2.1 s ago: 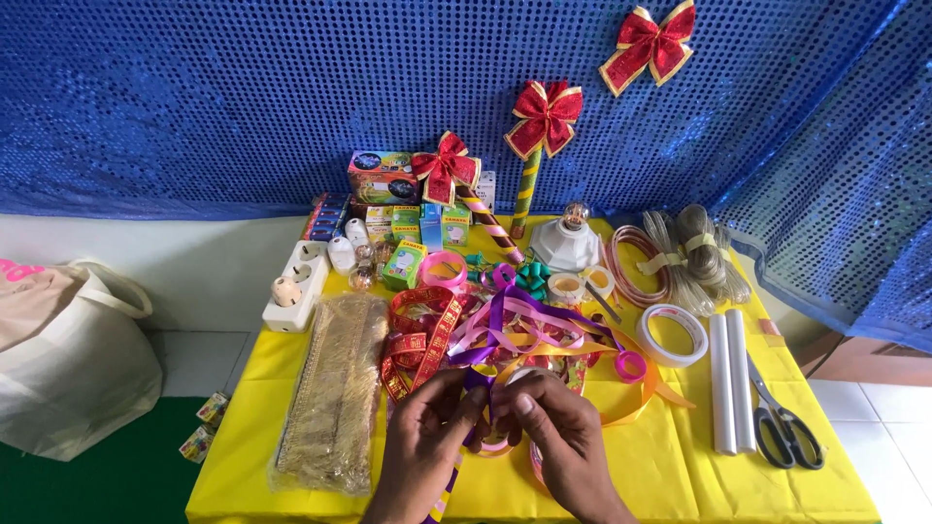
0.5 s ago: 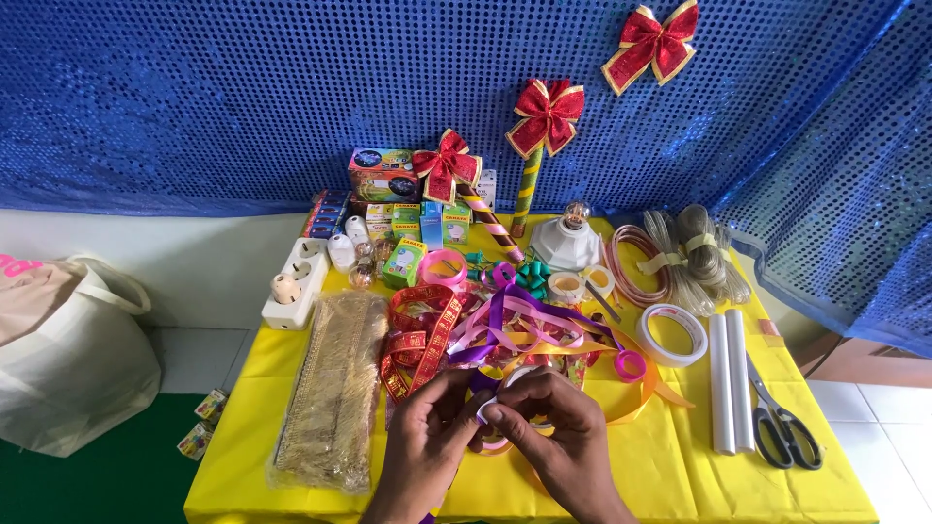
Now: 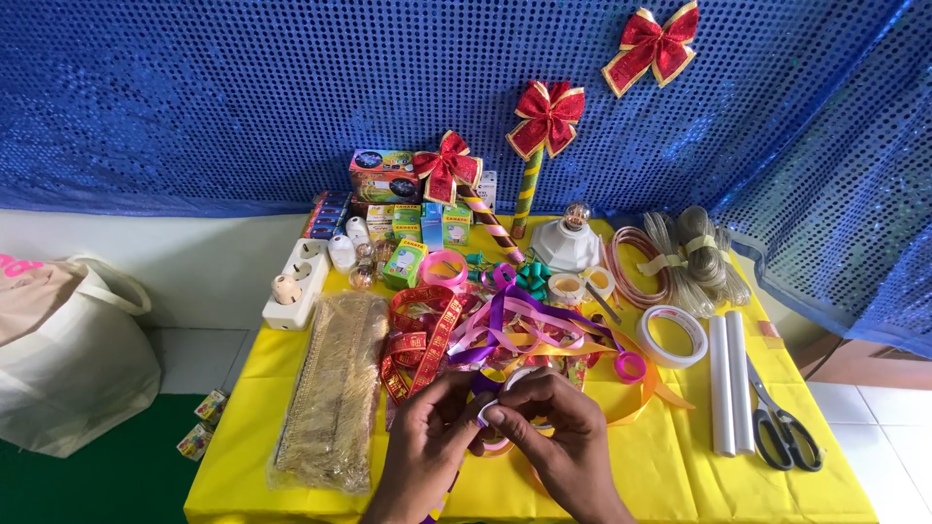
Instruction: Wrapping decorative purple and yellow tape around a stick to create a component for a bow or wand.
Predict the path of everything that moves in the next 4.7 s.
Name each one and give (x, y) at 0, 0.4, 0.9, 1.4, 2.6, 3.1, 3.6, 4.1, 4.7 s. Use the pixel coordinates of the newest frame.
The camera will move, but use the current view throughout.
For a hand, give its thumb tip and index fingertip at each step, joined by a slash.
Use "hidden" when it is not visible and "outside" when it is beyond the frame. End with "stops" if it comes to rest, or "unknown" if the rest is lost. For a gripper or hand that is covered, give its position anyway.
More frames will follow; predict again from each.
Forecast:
right hand: (491, 415)/(499, 409) (489, 414)/(500, 411) (494, 410)/(499, 406) (503, 402)/(505, 409) (491, 412)/(496, 404) (491, 413)/(499, 406) (490, 412)/(505, 408) (494, 406)/(499, 405) (508, 401)/(495, 400)

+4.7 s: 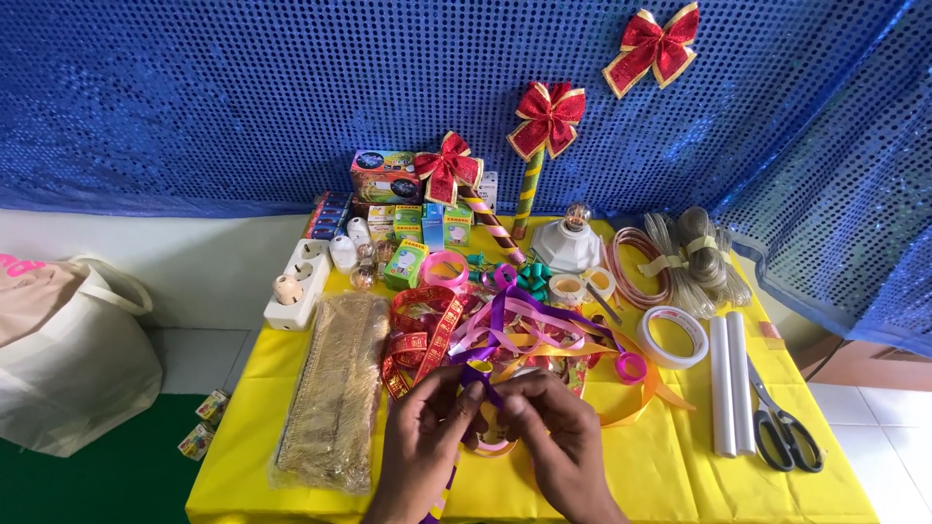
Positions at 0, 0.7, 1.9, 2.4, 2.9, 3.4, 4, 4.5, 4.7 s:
purple and yellow striped stick: (453, 460) (455, 464) (456, 463) (456, 463) (456, 463) (457, 464) (449, 458) (430, 445) (430, 444)
small white tape backing strip: hidden (482, 410) (483, 411) (482, 412) (484, 412) (494, 409) (510, 392) (494, 397) (486, 480)
left hand: (480, 392)/(484, 378) (486, 399)/(487, 383) (490, 402)/(490, 387) (490, 403)/(489, 388) (492, 403)/(497, 383) (490, 398)/(499, 388) (473, 380)/(481, 399) (439, 360)/(460, 380) (441, 362)/(461, 375)
right hand: (509, 401)/(496, 400) (488, 412)/(496, 408) (489, 414)/(497, 411) (488, 415)/(497, 413) (490, 414)/(501, 415) (500, 406)/(509, 413) (518, 396)/(528, 400) (509, 402)/(492, 397) (497, 473)/(480, 476)

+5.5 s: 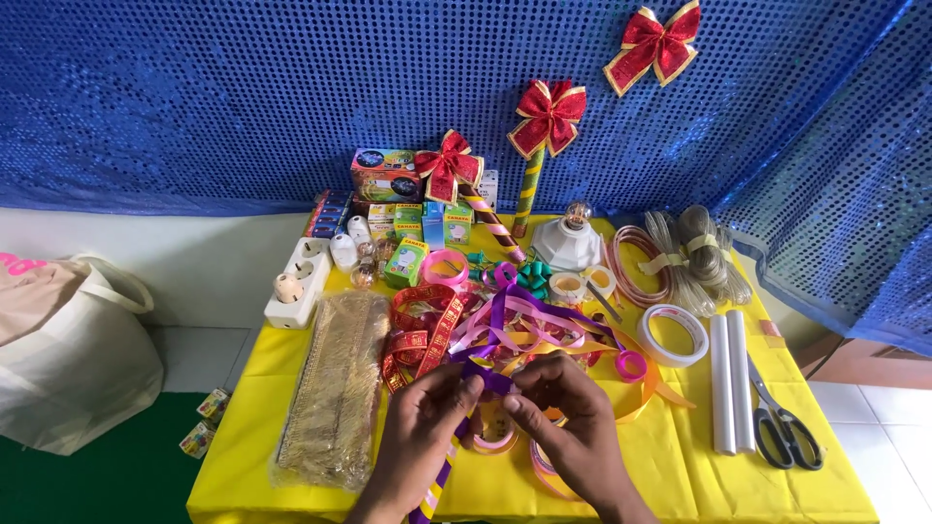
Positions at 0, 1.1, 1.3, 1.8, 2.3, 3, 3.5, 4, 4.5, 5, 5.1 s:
purple and yellow striped stick: (447, 458) (459, 465) (460, 465) (459, 464) (459, 461) (460, 463) (463, 463) stops
left hand: (478, 384)/(492, 381) (500, 407)/(511, 412) (495, 406)/(503, 403) (491, 400)/(499, 401) (488, 395)/(502, 402) (491, 398)/(505, 408) (495, 405)/(512, 402) (498, 417)/(524, 405) (500, 409)/(518, 410) (492, 402)/(514, 412) (494, 401)/(514, 422)
right hand: (508, 401)/(517, 393) (509, 407)/(505, 409) (509, 407)/(507, 409) (509, 405)/(505, 406) (504, 411)/(503, 403) (509, 407)/(508, 412) (507, 422)/(507, 412) (525, 439)/(511, 423) (516, 423)/(522, 420) (519, 410)/(516, 410) (518, 409)/(520, 411)

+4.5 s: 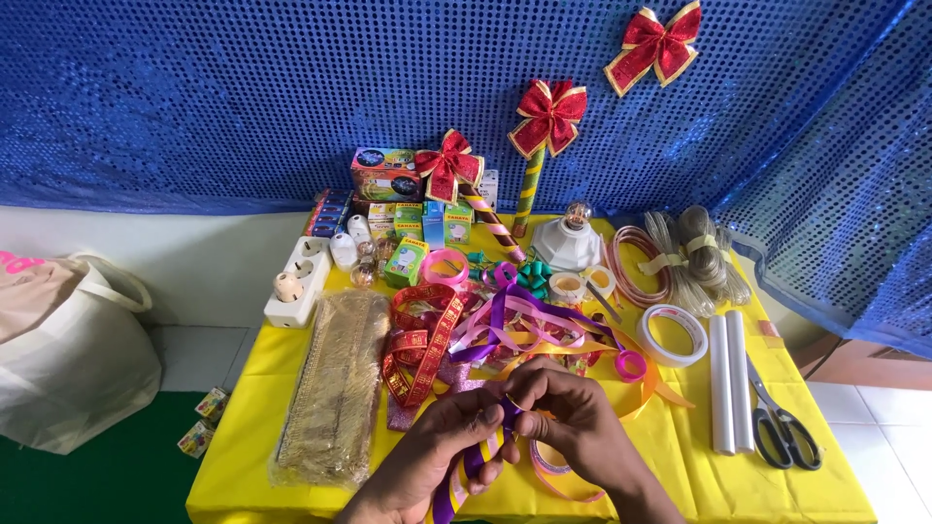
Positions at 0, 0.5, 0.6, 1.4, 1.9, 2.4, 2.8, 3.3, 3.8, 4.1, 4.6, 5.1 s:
purple and yellow striped stick: (469, 464) (467, 462) (468, 462) (475, 467) (452, 437) (471, 428) (475, 430) (476, 433) (464, 428) (475, 416) (480, 415) (464, 402)
left hand: (500, 409)/(519, 410) (493, 402)/(515, 412) (494, 401)/(514, 422) (499, 408)/(520, 420) (428, 354)/(455, 351) (431, 347)/(455, 333) (433, 351)/(457, 331) (436, 356)/(463, 338) (418, 350)/(444, 357) (404, 350)/(401, 315) (406, 354)/(397, 306) (456, 379)/(456, 360)
right hand: (517, 423)/(522, 420) (519, 410)/(517, 410) (519, 409)/(521, 412) (521, 429)/(525, 421) (472, 450)/(472, 436) (471, 460)/(474, 437) (475, 465)/(480, 439) (470, 469)/(483, 437) (450, 463)/(473, 435) (462, 452)/(484, 427) (477, 438)/(478, 423) (463, 447)/(461, 422)

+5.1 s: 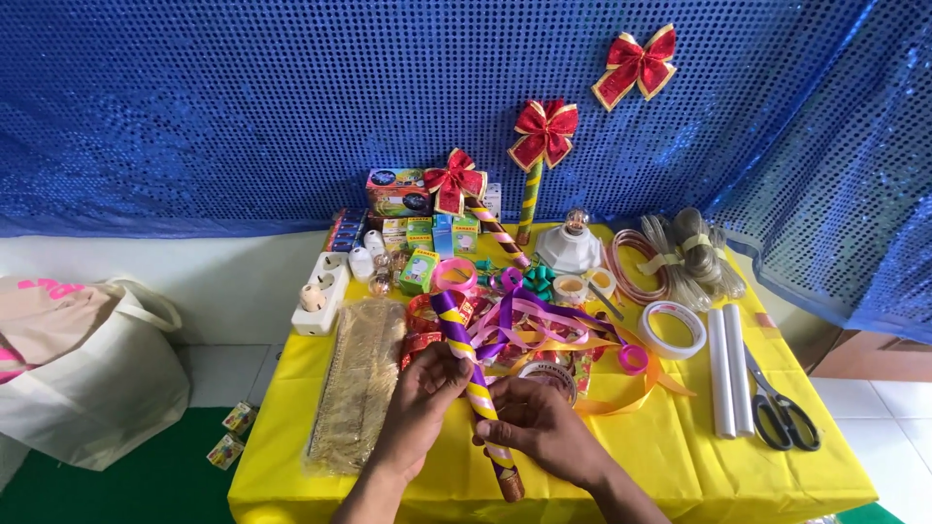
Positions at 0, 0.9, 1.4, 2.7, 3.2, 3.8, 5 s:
purple and yellow striped stick: (476, 390) (468, 407) (468, 407) (472, 407) (470, 407) (471, 401) (450, 352)
left hand: (469, 368)/(468, 353) (425, 343)/(441, 322) (412, 342)/(408, 310) (428, 352)/(423, 321) (415, 348)/(418, 329) (398, 340)/(396, 323) (388, 336)/(374, 308)
right hand: (477, 430)/(474, 409) (471, 453)/(495, 431) (470, 453)/(496, 430) (470, 449)/(493, 427) (472, 451)/(490, 427) (472, 444)/(493, 425) (520, 376)/(521, 345)

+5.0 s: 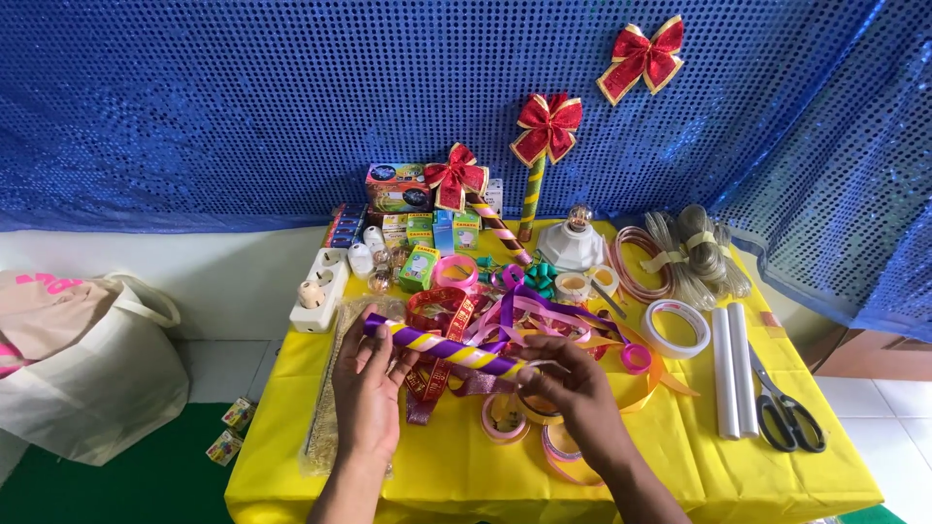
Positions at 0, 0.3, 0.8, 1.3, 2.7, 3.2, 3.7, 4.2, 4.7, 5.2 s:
purple and yellow striped stick: (451, 351) (459, 338) (486, 334) (459, 344) (443, 373) (449, 382) (404, 361) (442, 384) (412, 368) (397, 358)
left hand: (388, 334)/(374, 305) (389, 338)/(371, 308) (416, 343)/(399, 309) (443, 353)/(449, 330) (473, 365)/(474, 364) (482, 378)/(471, 378) (423, 344)/(420, 321) (471, 375)/(466, 380) (438, 350)/(442, 339) (414, 339)/(414, 326)
right hand: (522, 375)/(523, 344) (553, 344)/(546, 327) (582, 340)/(581, 318) (549, 358)/(548, 338) (610, 326)/(611, 315) (595, 330)/(593, 322) (573, 342)/(569, 336) (494, 375)/(487, 370) (496, 384)/(502, 397) (524, 357)/(521, 360)

